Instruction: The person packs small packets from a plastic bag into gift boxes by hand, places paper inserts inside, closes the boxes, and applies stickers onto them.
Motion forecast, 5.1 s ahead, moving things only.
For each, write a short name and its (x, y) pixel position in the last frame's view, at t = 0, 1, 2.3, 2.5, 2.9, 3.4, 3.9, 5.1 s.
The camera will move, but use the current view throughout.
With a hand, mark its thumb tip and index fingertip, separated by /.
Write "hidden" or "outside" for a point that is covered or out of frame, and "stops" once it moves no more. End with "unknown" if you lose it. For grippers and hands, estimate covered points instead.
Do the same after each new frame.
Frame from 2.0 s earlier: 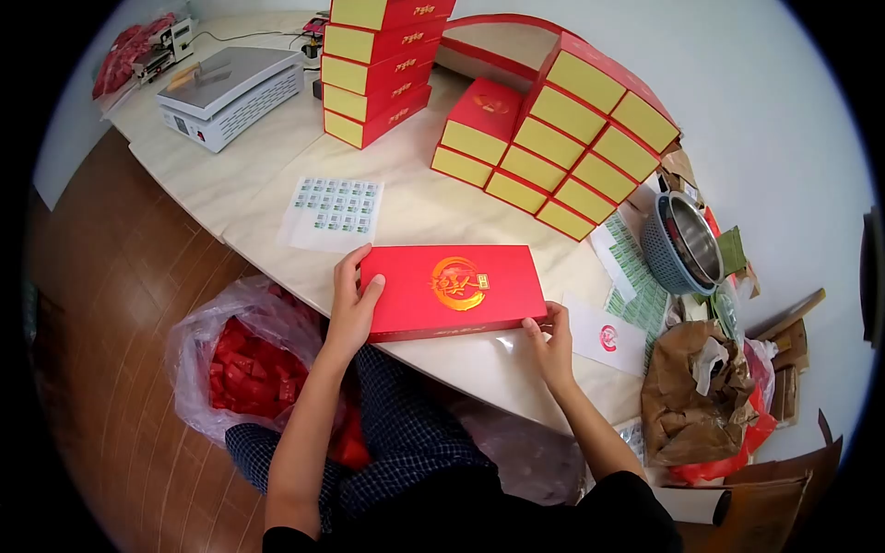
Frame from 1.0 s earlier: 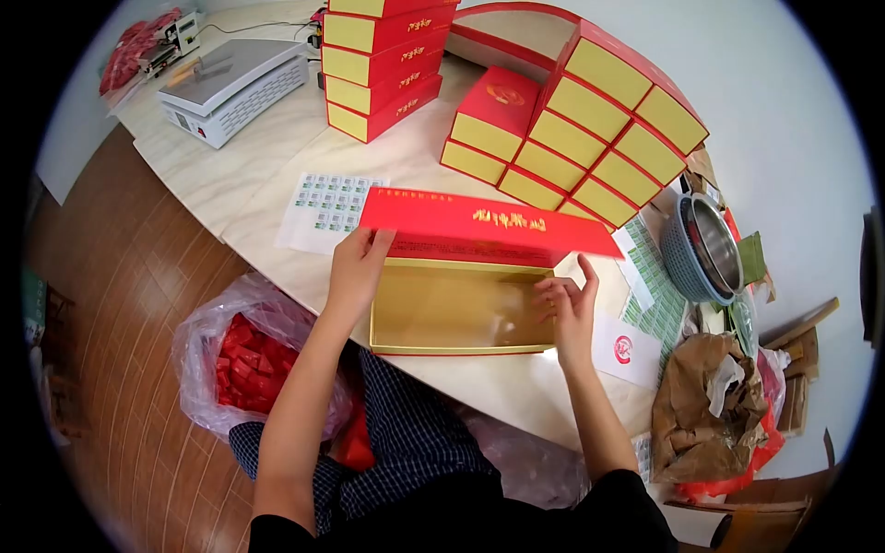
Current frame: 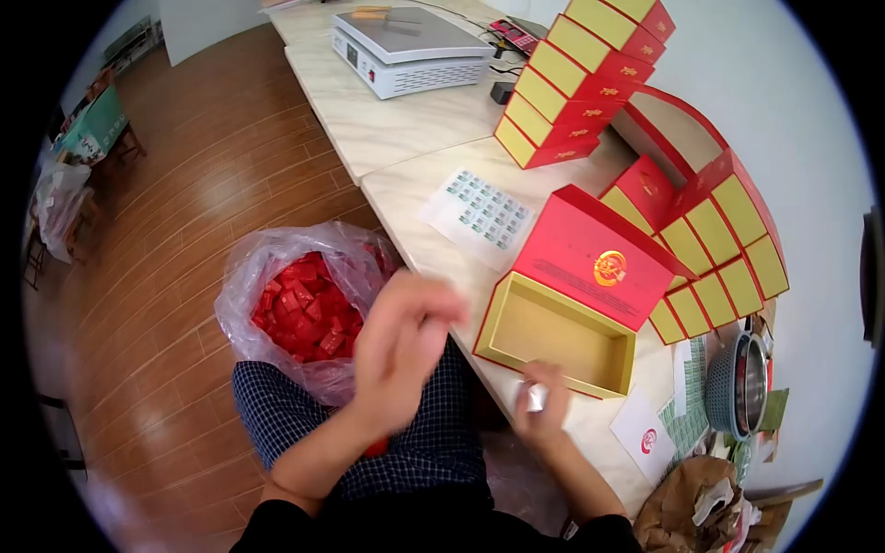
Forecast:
clear plastic bag of red packets: (310, 310) (310, 310) (277, 328) (288, 313) (292, 301) (310, 305) stops
bunch of red packets: hidden hidden hidden hidden hidden hidden (314, 325) (288, 340)
left hand: (438, 325)/(454, 303) (231, 322)/(202, 318) (242, 373)/(244, 366) (254, 365)/(257, 358) (231, 359)/(229, 355) (265, 348)/(266, 340) (277, 337)/(291, 347) (280, 332)/(270, 332)
right hand: (522, 386)/(526, 366) (330, 313)/(355, 278) (334, 291)/(323, 296) (363, 281)/(352, 284) (366, 247)/(362, 230) (331, 326)/(354, 315) (319, 318)/(322, 316) (306, 338)/(296, 354)

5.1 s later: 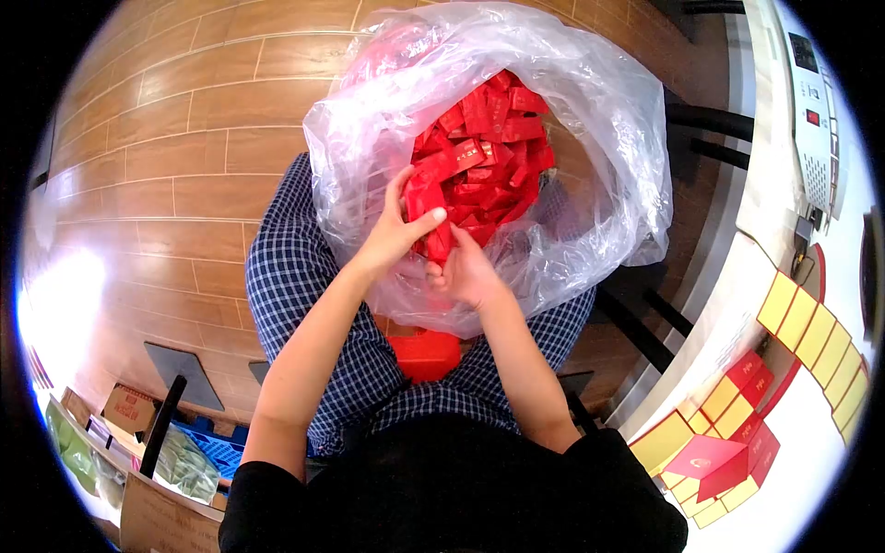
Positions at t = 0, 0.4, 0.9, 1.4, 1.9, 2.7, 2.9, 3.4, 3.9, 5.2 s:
bunch of red packets: (427, 210) (398, 205) (401, 208) (408, 202) (416, 205) (411, 206) (411, 207) (430, 210) (443, 408) (434, 510)
left hand: (434, 206)/(402, 169) (417, 202)/(380, 170) (407, 189)/(387, 185) (424, 197)/(394, 175) (431, 204)/(404, 167) (430, 196)/(395, 176) (428, 194)/(397, 181) (453, 204)/(418, 171) (469, 446)/(443, 366) (450, 515)/(426, 471)
right hand: (454, 221)/(425, 237) (446, 169)/(466, 181) (470, 170)/(473, 163) (475, 172)/(470, 174) (434, 195)/(430, 159) (464, 157)/(488, 137) (451, 171)/(472, 144) (514, 215)/(493, 219) (466, 395)/(472, 383) (454, 510)/(457, 503)

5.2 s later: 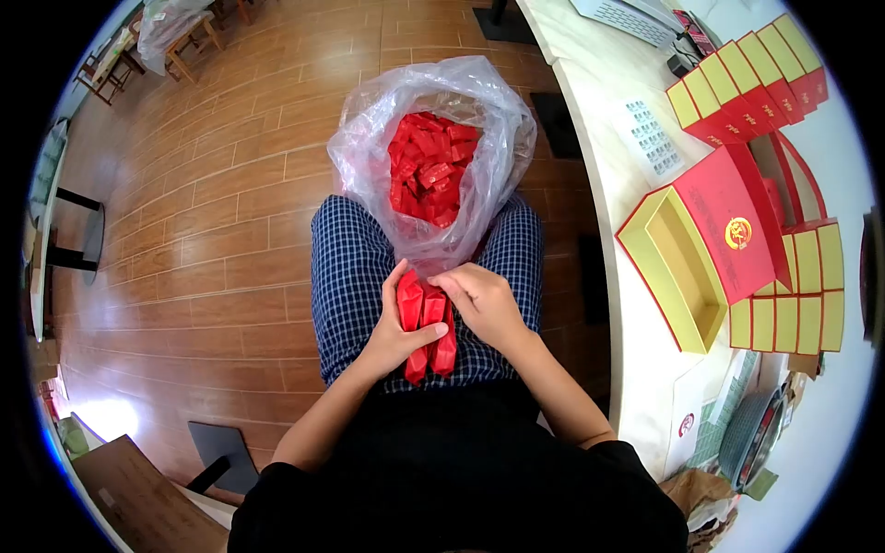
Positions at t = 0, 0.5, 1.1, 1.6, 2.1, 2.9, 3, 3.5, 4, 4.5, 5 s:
bunch of red packets: (426, 324) (431, 335) (443, 324) (413, 322) (628, 248) (692, 239) (693, 239) (686, 238) (677, 230) (668, 226) (663, 227)
left hand: (445, 327)/(406, 263) (454, 339)/(412, 267) (456, 324)/(430, 264) (426, 327)/(400, 270) (630, 258)/(619, 184) (699, 210)/(682, 202) (701, 213)/(685, 204) (691, 220)/(685, 214) (674, 203)/(678, 177) (659, 273)/(645, 212) (511, 182)/(519, 182)
right hand: (439, 295)/(437, 278) (425, 302)/(418, 279) (492, 271)/(452, 265) (427, 297)/(416, 264) (638, 232)/(637, 196) (701, 223)/(689, 220) (700, 223)/(689, 220) (692, 223)/(688, 224) (679, 226)/(688, 234) (666, 223)/(669, 235) (700, 205)/(705, 204)

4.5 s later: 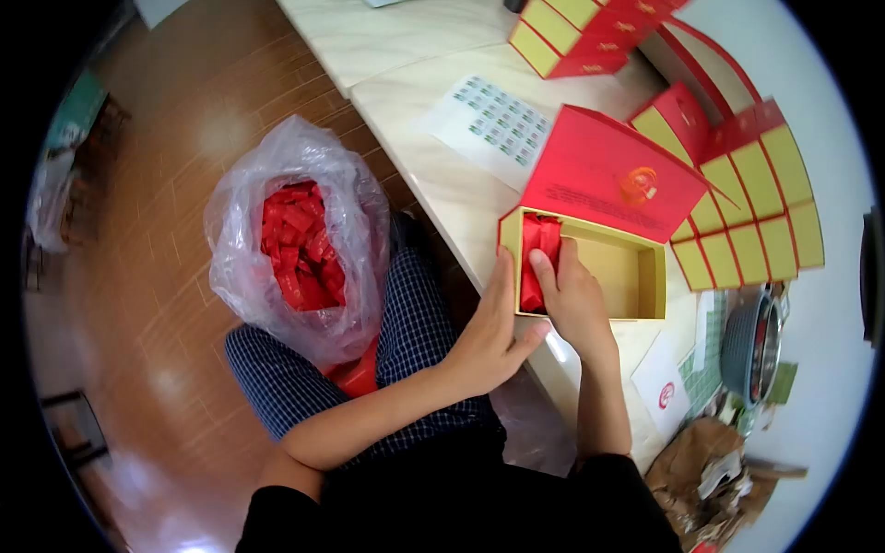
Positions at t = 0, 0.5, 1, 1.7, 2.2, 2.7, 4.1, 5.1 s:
bunch of red packets: hidden hidden (286, 250) (279, 257) (258, 264) (249, 271) (264, 268) (267, 278)
left hand: (545, 327)/(504, 252) (339, 295)/(350, 285) (254, 278)/(259, 270) (252, 268)/(259, 264) (251, 257)/(260, 259) (237, 256)/(249, 257) (265, 265)/(253, 261) (262, 270)/(261, 280)
right hand: (539, 251)/(554, 250) (571, 227)/(584, 208) (279, 252)/(292, 246) (289, 240)/(295, 241) (274, 281)/(262, 273) (267, 253)/(271, 251) (277, 254)/(284, 251) (303, 260)/(301, 257)

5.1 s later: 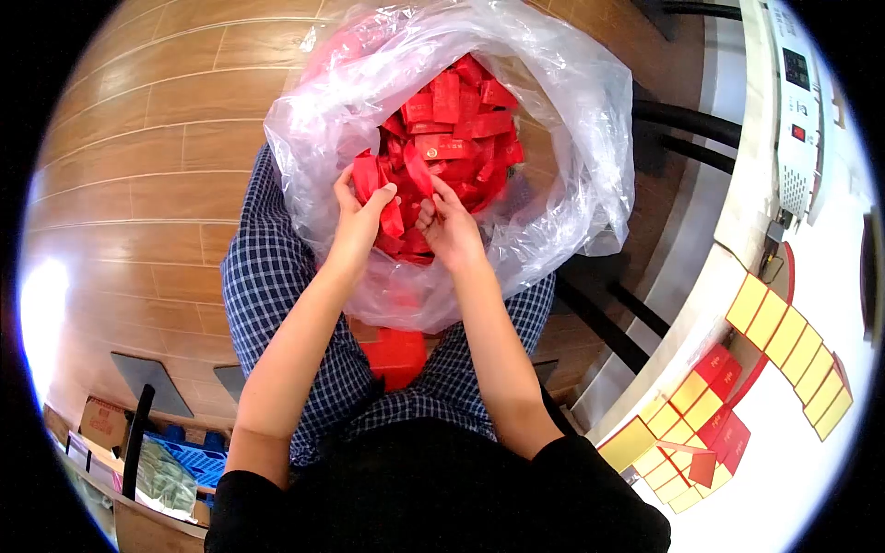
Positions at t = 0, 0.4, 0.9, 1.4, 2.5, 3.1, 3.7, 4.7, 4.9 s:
bunch of red packets: (378, 191) (408, 207) (416, 214) (405, 204) (454, 299) (590, 521) (647, 488) (631, 473) (627, 459)
left hand: (387, 183)/(356, 169) (425, 210)/(386, 165) (435, 225)/(395, 154) (428, 210)/(379, 160) (472, 299)/(444, 219) (585, 510)/(624, 467) (653, 484)/(680, 460) (646, 451)/(661, 447) (657, 467)/(672, 456)
right hand: (436, 197)/(429, 179) (434, 210)/(442, 181) (432, 204)/(440, 170) (446, 136)/(451, 129) (491, 243)/(489, 226) (602, 503)/(637, 472) (664, 482)/(671, 464) (641, 457)/(657, 450) (643, 452)/(644, 444)

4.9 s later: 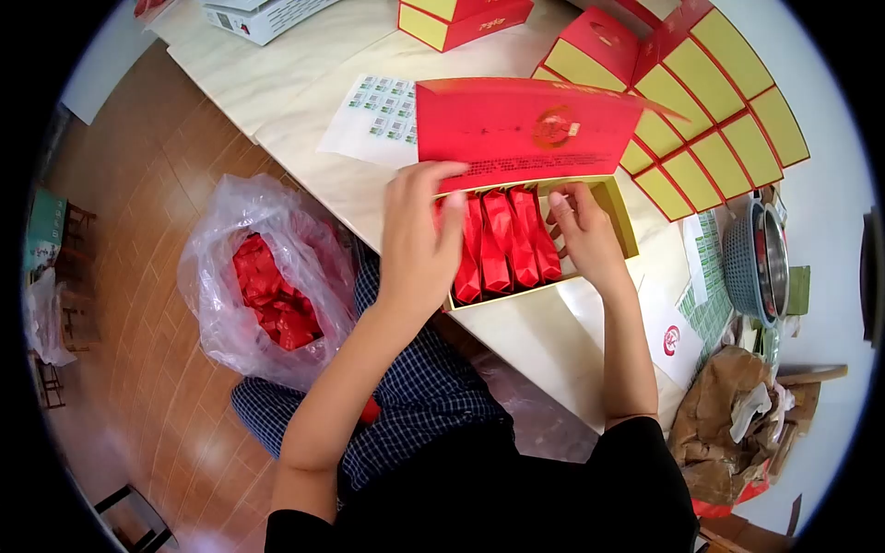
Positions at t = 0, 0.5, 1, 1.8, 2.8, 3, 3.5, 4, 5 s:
bunch of red packets: (523, 239) (482, 240) (405, 260) hidden hidden hidden hidden hidden hidden
bunch of red packets: hidden hidden hidden (316, 315) (234, 315) (239, 315) (243, 328) (246, 320) (247, 319)
left hand: (461, 199)/(453, 165) (485, 267)/(449, 206) (287, 304)/(304, 292) (219, 319)/(224, 311) (250, 313)/(237, 313) (248, 315)/(238, 310) (239, 318)/(234, 328) (229, 307)/(243, 312) (233, 307)/(240, 322)
right hand: (548, 202)/(554, 195) (492, 208)/(518, 194) (372, 228)/(392, 179) (313, 312)/(323, 307) (222, 315)/(217, 308) (226, 304)/(226, 303) (291, 303)/(297, 297) (239, 308)/(242, 310) (263, 297)/(267, 296)

